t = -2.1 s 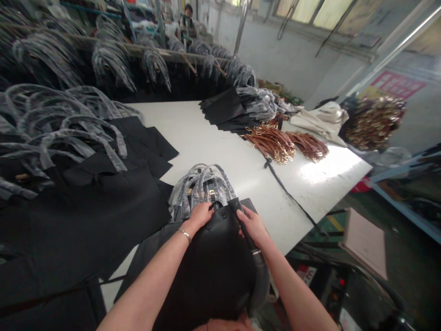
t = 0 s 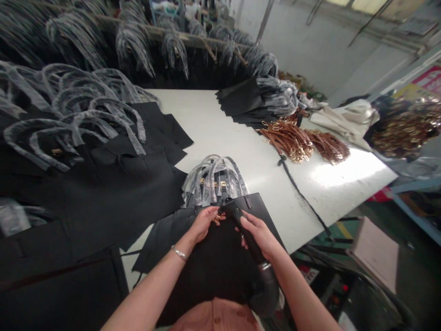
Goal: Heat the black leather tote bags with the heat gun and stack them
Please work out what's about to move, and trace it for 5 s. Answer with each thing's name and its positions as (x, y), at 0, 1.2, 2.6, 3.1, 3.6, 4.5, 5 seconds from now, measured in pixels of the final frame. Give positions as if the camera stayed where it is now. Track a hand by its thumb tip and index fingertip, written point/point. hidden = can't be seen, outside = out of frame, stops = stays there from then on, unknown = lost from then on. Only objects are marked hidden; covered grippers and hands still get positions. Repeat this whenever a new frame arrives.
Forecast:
black heat gun with hose: (249, 236) (253, 244) (250, 251) (248, 239) (230, 240) (273, 237) (300, 252)
black leather tote bag: (215, 255) (219, 254) (215, 256) (215, 258) (212, 258) (216, 249) (223, 259)
left hand: (222, 211)/(223, 210) (229, 216)/(228, 217) (230, 232)/(233, 226) (220, 225)/(221, 217) (204, 219)/(204, 212) (199, 204)/(206, 197) (251, 201)/(260, 202)
right hand: (239, 219)/(235, 212) (246, 231)/(240, 221) (244, 237)/(241, 228) (240, 230)/(240, 218) (224, 236)/(223, 222) (271, 223)/(271, 212) (300, 238)/(298, 230)

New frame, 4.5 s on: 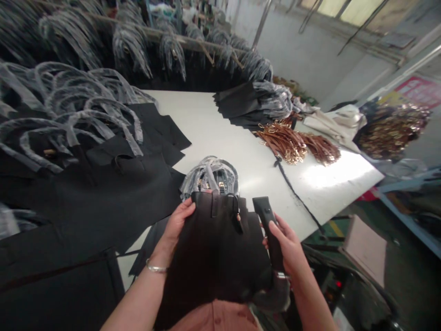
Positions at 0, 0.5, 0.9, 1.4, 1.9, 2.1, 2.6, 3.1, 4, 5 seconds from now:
black heat gun with hose: (271, 235) (297, 250) (301, 257) (279, 253) (266, 262) (261, 258) (249, 250) (242, 247) (228, 249) (209, 228)
black leather tote bag: (217, 248) (218, 258) (212, 261) (214, 266) stops
left hand: (200, 204)/(206, 198) (251, 201)/(259, 201) (253, 233)/(254, 231) (243, 242)/(247, 234) (232, 254)/(235, 246) (233, 254)/(236, 246) (234, 256)/(237, 246) (230, 262)/(236, 253) (229, 265)/(232, 262) (229, 262)/(231, 261)
right hand: (269, 222)/(269, 212) (297, 236)/(295, 229) (299, 242)/(294, 235) (274, 232)/(268, 235) (257, 247)/(250, 241) (254, 245)/(248, 237) (246, 239)/(243, 230) (233, 236)/(229, 228) (213, 242)/(210, 231) (194, 217)/(196, 208)

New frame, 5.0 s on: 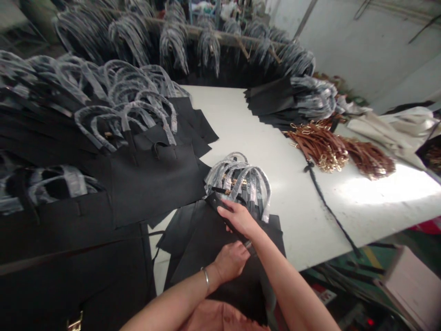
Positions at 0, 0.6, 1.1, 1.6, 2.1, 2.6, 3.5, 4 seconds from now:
black heat gun with hose: (229, 221) (273, 251) (270, 250) (271, 256) (296, 243) (300, 235) (311, 230) (312, 237)
black leather tote bag: (224, 257) (225, 254) (222, 254) (180, 216) (131, 171) stops
left hand: (243, 259)/(246, 259) (236, 205)/(229, 196) (225, 206)/(221, 206) unknown
right hand: (217, 208)/(218, 200) (270, 237)/(269, 227) (266, 241)/(266, 230) (267, 244)/(267, 232) (287, 226)/(285, 230) (284, 216)/(283, 223) (302, 216)/(298, 221) (299, 224)/(296, 228)

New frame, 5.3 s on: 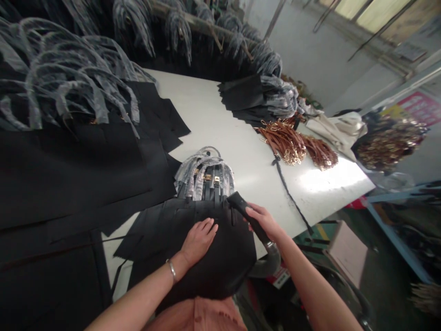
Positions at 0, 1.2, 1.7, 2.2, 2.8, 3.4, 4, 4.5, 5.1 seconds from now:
black heat gun with hose: (252, 219) (210, 226) (197, 229) (187, 224) (202, 237) (242, 230) (238, 253) stops
black leather tote bag: (201, 250) (201, 250) (201, 250) (201, 250) (201, 250) (201, 248) (192, 252) (189, 252) (193, 253)
left hand: (213, 235)/(218, 228) (207, 250)/(214, 238) (208, 249)/(214, 240) (208, 249)/(212, 243) (207, 250)/(213, 245) (207, 203)/(214, 199) (211, 188)/(218, 187) (216, 189)/(214, 193) (208, 230)/(207, 227)
right hand: (244, 210)/(239, 205) (194, 219)/(194, 213) (177, 218)/(180, 221) (176, 211)/(177, 216) (189, 221)/(189, 215) (239, 215)/(239, 209) (237, 237)/(238, 229) (236, 242)/(237, 233) (236, 248)/(236, 234)

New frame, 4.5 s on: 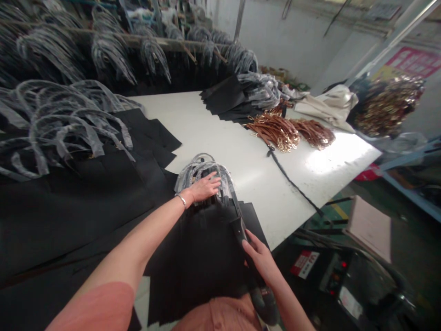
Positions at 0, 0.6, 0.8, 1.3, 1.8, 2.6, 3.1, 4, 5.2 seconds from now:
black heat gun with hose: (248, 252) (244, 250) (243, 249) (239, 253) (242, 253) (243, 242) (288, 236) (279, 274) (278, 250)
black leather tote bag: (203, 257) (205, 258) (206, 258) (206, 260) (207, 258) (207, 255) (216, 256) (206, 248) hidden
left hand: (215, 192)/(214, 196) (212, 232)/(212, 230) (214, 233)/(215, 231) (214, 240)/(214, 236) (213, 234)/(216, 234) (221, 239)/(219, 229) (207, 221)/(202, 212) (183, 217)/(175, 220) unknown
right hand: (242, 239)/(245, 229) (242, 244)/(243, 231) (241, 248)/(241, 231) (236, 241)/(228, 234) (238, 236)/(231, 229) (241, 232)/(236, 224) (285, 224)/(280, 218) (274, 252)/(269, 252) (279, 234)/(277, 229)

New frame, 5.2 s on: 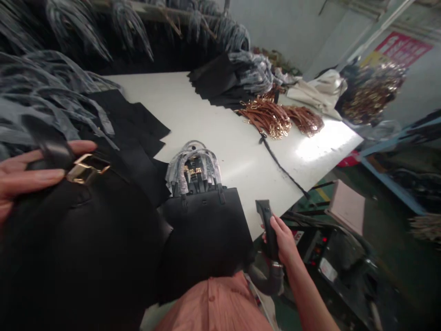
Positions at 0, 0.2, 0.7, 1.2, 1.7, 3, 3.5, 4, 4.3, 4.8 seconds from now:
black heat gun with hose: (269, 232) (269, 230) (249, 227) (233, 220) (225, 219) hidden (240, 228) (238, 217) (236, 228) (216, 209)
black leather tote bag: hidden hidden (190, 230) (188, 230) (189, 234) (201, 245) (205, 246) (182, 228) (48, 215) (64, 213)
right hand: (271, 217)/(268, 213) (268, 216)/(267, 211) (240, 215)/(236, 211) (226, 215)/(224, 209) (217, 210)/(213, 204) unknown

